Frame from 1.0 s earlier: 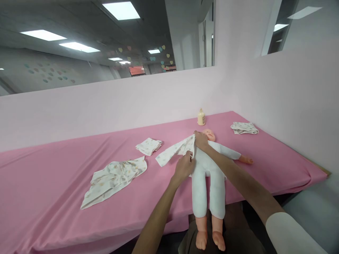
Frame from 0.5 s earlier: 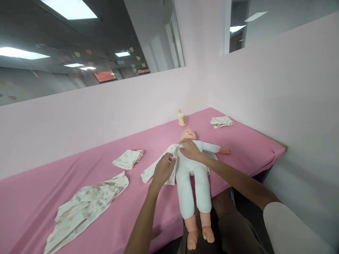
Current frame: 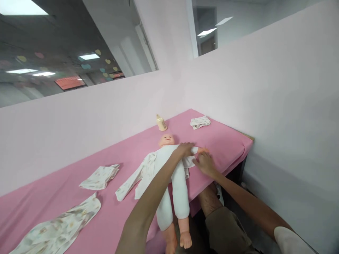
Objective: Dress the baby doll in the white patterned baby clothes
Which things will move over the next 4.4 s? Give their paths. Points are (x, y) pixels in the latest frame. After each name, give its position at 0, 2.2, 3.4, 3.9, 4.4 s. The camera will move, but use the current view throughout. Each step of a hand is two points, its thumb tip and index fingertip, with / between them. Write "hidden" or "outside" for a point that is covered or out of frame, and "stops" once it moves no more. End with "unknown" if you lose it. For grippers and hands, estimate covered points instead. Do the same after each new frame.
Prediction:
baby doll with white cloth body: (171, 176) (164, 178) (168, 177) stops
white patterned baby shirt: (150, 169) (162, 168) (172, 161) (166, 163) (167, 165)
left hand: (192, 155)/(194, 148) (189, 146)/(188, 139) (184, 157)/(186, 151) (175, 158)/(174, 153) (152, 184)/(153, 187)
right hand: (194, 160)/(198, 160) (182, 143)/(184, 140) (189, 145)/(186, 140) (187, 157)/(186, 148) (181, 162)/(187, 164)

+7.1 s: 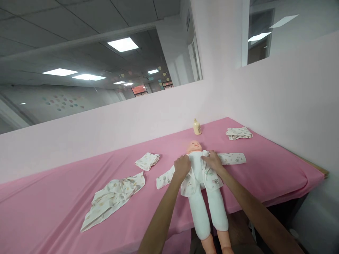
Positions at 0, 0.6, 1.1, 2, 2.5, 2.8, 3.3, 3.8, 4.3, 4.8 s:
left hand: (185, 162)/(187, 162) (187, 153)/(188, 155) (190, 153)/(191, 157) (191, 154)/(193, 158) (190, 153)/(193, 157) (190, 153)/(193, 155) (192, 157)/(192, 158) (186, 164)/(188, 167) (192, 161)/(193, 161) (192, 161)/(193, 157)
right hand: (202, 157)/(206, 156) (202, 149)/(202, 153) (195, 150)/(193, 154) (194, 153)/(190, 153) (193, 156)/(189, 157) (194, 155)/(191, 153) (196, 157)/(195, 155) (198, 156)/(199, 161) (201, 162)/(200, 163) (200, 160)/(200, 163)

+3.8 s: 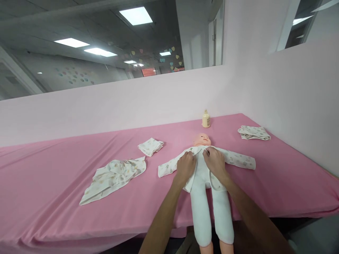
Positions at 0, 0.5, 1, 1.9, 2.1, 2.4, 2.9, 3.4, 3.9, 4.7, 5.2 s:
left hand: (191, 158)/(193, 161) (199, 156)/(200, 156) (199, 155)/(200, 151) (200, 159)/(203, 161) (200, 157)/(204, 160) (201, 157)/(206, 157) (200, 154)/(200, 162) (201, 153)/(204, 157) (197, 166)/(199, 167) (198, 167)/(202, 165) (204, 171)/(206, 174)
right hand: (207, 151)/(206, 156) (209, 158)/(207, 158) (209, 156)/(208, 160) (206, 160)/(202, 159) (207, 161)/(201, 159) (208, 161)/(202, 157) (206, 162)/(201, 156) (204, 164)/(197, 155) (206, 169)/(206, 167) (214, 168)/(209, 168) (215, 169)/(210, 169)

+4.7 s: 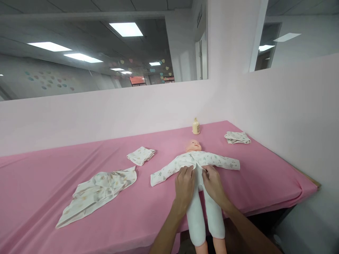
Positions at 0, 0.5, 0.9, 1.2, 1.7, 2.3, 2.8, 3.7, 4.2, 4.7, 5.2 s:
left hand: (190, 171)/(194, 169) (196, 174)/(198, 178) (196, 175)/(198, 180) (196, 175)/(198, 182) (198, 173)/(200, 181) (198, 174)/(201, 177) (196, 174)/(201, 180) (195, 172)/(195, 181) stops
right hand: (205, 171)/(200, 171) (206, 172)/(201, 172) (203, 175)/(198, 173) (204, 176)/(199, 174) (203, 178)/(198, 173) (203, 177)/(199, 172) (203, 180)/(198, 174) (202, 181)/(197, 173) (203, 181)/(196, 172) (203, 180)/(198, 170) (200, 182)/(196, 174)

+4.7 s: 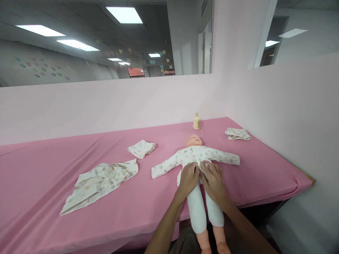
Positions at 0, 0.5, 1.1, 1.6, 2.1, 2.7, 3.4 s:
white patterned baby shirt: (197, 159) (196, 159) (198, 162) (198, 162) (198, 161) (198, 154) (196, 153)
left hand: (197, 167)/(196, 174) (198, 166)/(195, 172) (194, 185)/(195, 190) (192, 189)/(193, 184) (180, 189)/(186, 184) (181, 149)/(183, 152) (174, 163)/(175, 165)
right hand: (204, 173)/(199, 164) (202, 175)/(197, 167) (209, 185)/(207, 182) (213, 184)/(212, 179) (221, 183)/(214, 182) (214, 151)/(212, 152) (215, 164)/(214, 167)

